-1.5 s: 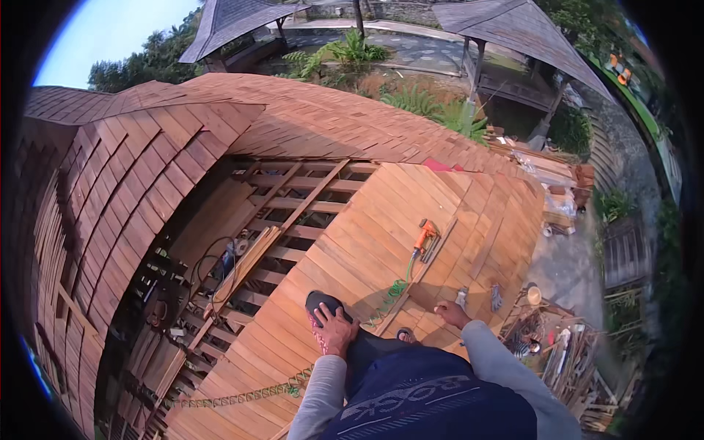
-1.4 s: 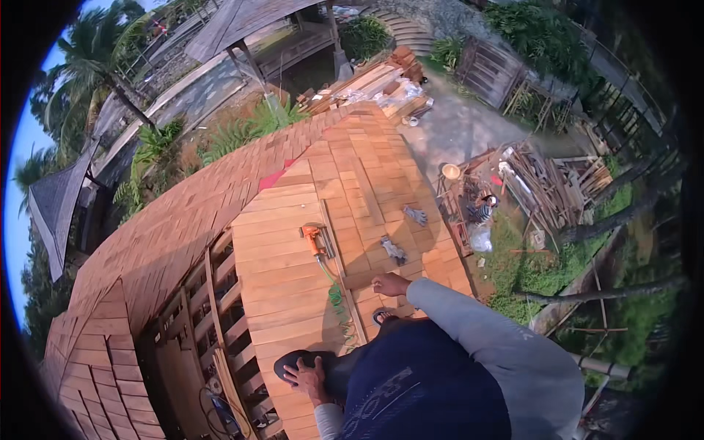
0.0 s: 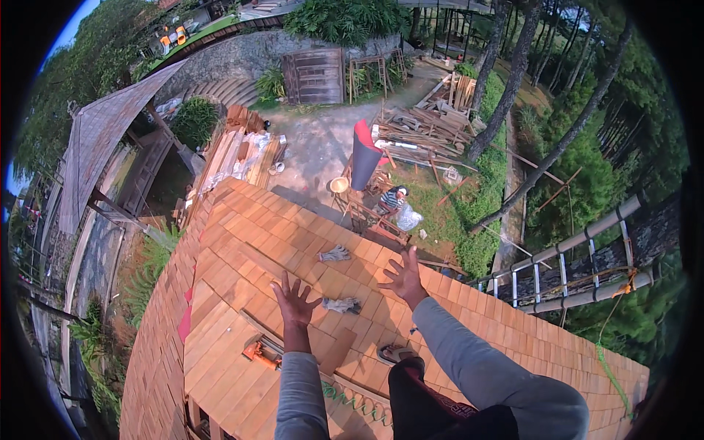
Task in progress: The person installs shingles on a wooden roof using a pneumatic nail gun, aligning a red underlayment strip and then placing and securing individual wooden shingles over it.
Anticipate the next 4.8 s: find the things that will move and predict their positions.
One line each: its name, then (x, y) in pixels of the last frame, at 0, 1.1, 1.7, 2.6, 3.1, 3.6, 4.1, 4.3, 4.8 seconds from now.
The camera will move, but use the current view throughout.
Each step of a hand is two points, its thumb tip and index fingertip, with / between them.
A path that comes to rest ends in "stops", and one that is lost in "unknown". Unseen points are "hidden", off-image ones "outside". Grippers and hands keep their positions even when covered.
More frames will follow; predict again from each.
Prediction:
red and gray underlayment roll: (365, 156) outside outside outside stops
red and gray underlayment roll: hidden hidden hidden hidden hidden hidden hidden (353, 153) (294, 300)
left hand: (270, 286)/(286, 274) outside outside (310, 429)/(299, 429) (320, 380)/(302, 377) (325, 375)/(310, 375) (318, 334)/(307, 329) (285, 306)/(290, 299) (300, 323)/(280, 317)
right hand: (415, 247)/(400, 252) outside outside (413, 277)/(430, 269) (447, 265)/(449, 269) (466, 243)/(462, 249) (451, 244)/(451, 246) (420, 244)/(411, 251) (297, 318)/(292, 318)

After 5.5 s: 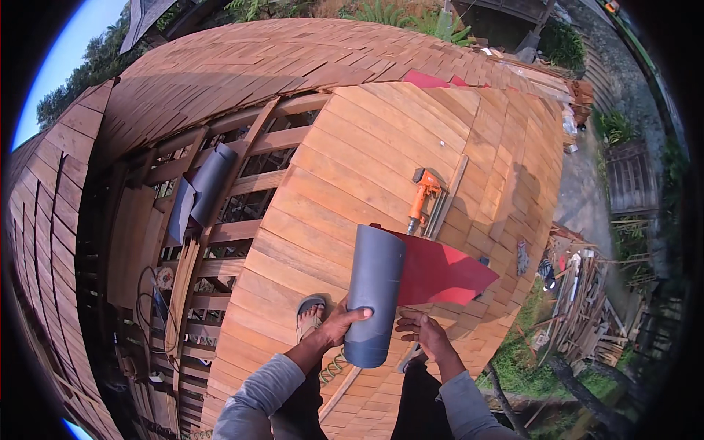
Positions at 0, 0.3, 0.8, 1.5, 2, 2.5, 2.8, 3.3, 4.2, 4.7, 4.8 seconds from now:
red and gray underlayment roll: (377, 294) (328, 321) (335, 373) (280, 196) (313, 218) (312, 229) (303, 249) (287, 244) (294, 231) (294, 221) (294, 223)
left hand: (372, 312)/(373, 292) (313, 343)/(335, 325) (296, 404)/(350, 370) (255, 237)/(290, 210) (307, 246)/(315, 243) (350, 223)/(326, 198) (352, 268)/(345, 250) (325, 263)/(314, 245) (294, 241)/(262, 231) (272, 230)/(264, 233) (271, 229)/(266, 233)
right hand: (425, 313)/(403, 314) (397, 339)/(384, 341) (402, 302)/(378, 295) (334, 153)/(333, 147) (317, 190)/(335, 158) (320, 193)/(337, 158) (320, 195)/(337, 160) (325, 195)/(338, 160) (335, 183)/(329, 146) (328, 164)/(332, 133) (331, 160)/(336, 129)

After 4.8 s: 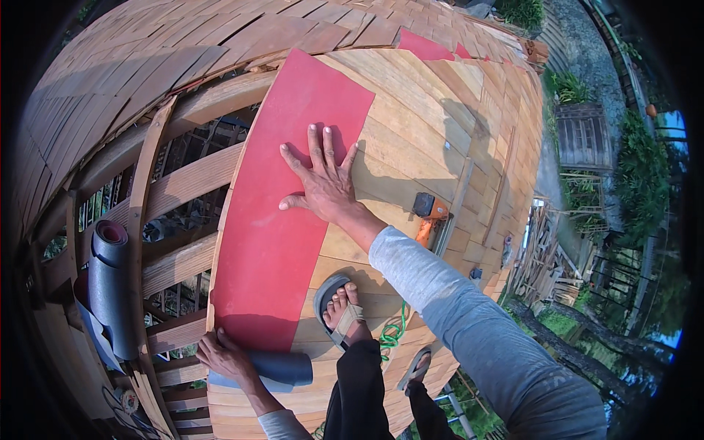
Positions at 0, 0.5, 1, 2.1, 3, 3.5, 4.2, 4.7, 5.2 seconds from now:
red and gray underlayment roll: (262, 356) (262, 344) (263, 339) (269, 328) (262, 329) stops
orange pneumatic nail gun: (431, 220) (431, 220) (431, 220) (431, 220) (451, 213) (347, 87) (335, 79) (334, 69) (413, 99)
left hand: (220, 329)/(215, 335) (223, 309)/(222, 317) (222, 305)/(220, 312) (273, 261)/(231, 234) (273, 259)/(251, 232) stops
right hand: (281, 206)/(282, 146) (313, 110)/(341, 64) (302, 122)/(314, 76) (321, 107)/(332, 69) (440, 226)/(447, 211) (335, 92)/(340, 88) (323, 78)/(326, 74) (324, 66)/(326, 65) (405, 95)/(402, 87)

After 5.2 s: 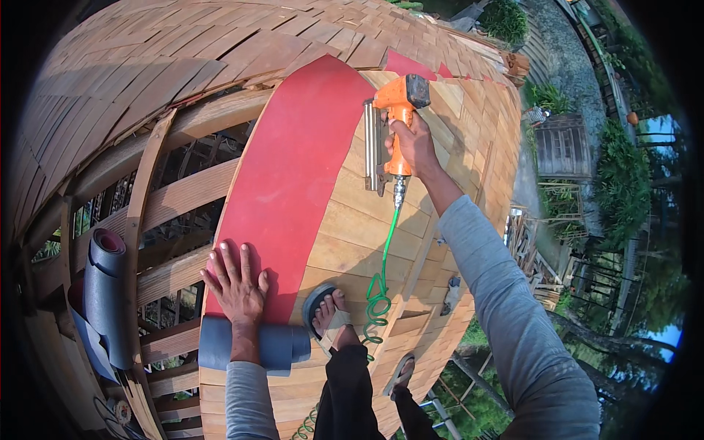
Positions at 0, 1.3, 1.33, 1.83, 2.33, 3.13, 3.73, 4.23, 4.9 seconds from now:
red and gray underlayment roll: (255, 334) (253, 334) (252, 337) (252, 338) (253, 336) (253, 335) (253, 360) (241, 388) (240, 400)
orange pneumatic nail gun: (396, 121) (343, 137) (331, 140) (292, 158) (290, 169) (292, 161) (445, 332) (514, 389) (465, 433)
left hand: (263, 269)/(243, 243) (263, 269)/(242, 243) (263, 269)/(242, 243) (256, 267)/(224, 245) (253, 263)/(225, 240) (255, 262)/(227, 239) (296, 368)/(274, 352) (295, 389)/(272, 375) (282, 410)/(265, 402)
right hand: (389, 118)/(386, 109) (348, 139)/(344, 131) (334, 144)/(331, 138) (296, 161)/(296, 154) (291, 165)/(289, 156) (291, 163)/(290, 156) (458, 313)/(453, 294) (523, 367)/(522, 352) (474, 421)/(474, 411)

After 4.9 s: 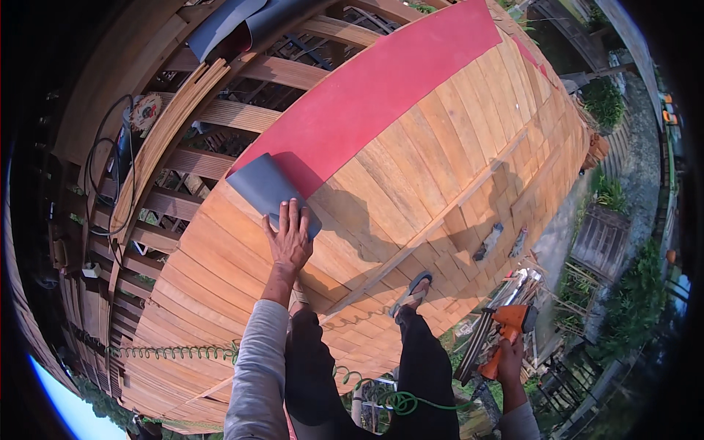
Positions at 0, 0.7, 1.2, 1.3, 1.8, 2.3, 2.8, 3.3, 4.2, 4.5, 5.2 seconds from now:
red and gray underlayment roll: (274, 194) (256, 220) (246, 225) stops
orange pneumatic nail gun: (500, 337) (374, 368) (363, 240) (355, 214) (340, 120) (339, 112) (343, 117) (379, 76) (406, 68) (353, 124) (295, 163)
left hand: (306, 235)/(301, 208) (272, 241)/(263, 198) (262, 228)/(233, 177) (259, 230)/(229, 177) (261, 236)/(231, 180) (257, 240)/(233, 181) (253, 248)/(235, 184) (252, 248)/(233, 185) (251, 252)/(229, 192) (252, 251)/(232, 193) (254, 248)/(237, 190)
right hand: (502, 338)/(504, 327) (364, 376)/(363, 371) (356, 248)/(358, 238) (343, 219)/(348, 208) (327, 118)/(334, 115) (328, 108)/(335, 104) (333, 112)/(342, 106) (372, 67)/(379, 67) (400, 61)/(404, 59) (342, 122)/(347, 115) (286, 164)/(288, 154)

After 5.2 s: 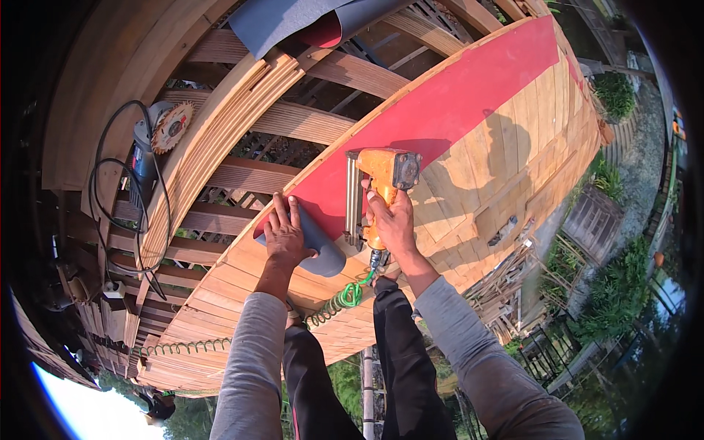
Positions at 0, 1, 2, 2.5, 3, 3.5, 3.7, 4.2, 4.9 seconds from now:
red and gray underlayment roll: (304, 239) (303, 239) (305, 238) (305, 239) (296, 240) (307, 235) (312, 237) (302, 242) (285, 250)
orange pneumatic nail gun: (381, 191) (380, 192) (397, 238) (403, 238) (393, 229) (404, 219) (405, 226) (339, 297) (318, 306)
left hand: (312, 255)/(289, 195) (313, 254)/(290, 196) (311, 253)/(290, 193) (311, 253)/(289, 193) (311, 253)/(290, 193) (315, 244)/(296, 185) (319, 247)/(300, 187) (311, 249)/(291, 195) (301, 276)/(309, 248)
right hand: (371, 192)/(372, 179) (370, 195)/(373, 185) (394, 233)/(397, 227) (397, 229)/(403, 222) (391, 229)/(399, 218) (391, 217)/(406, 209) (389, 223)/(405, 217) (336, 294)/(341, 290) (310, 310)/(316, 303)

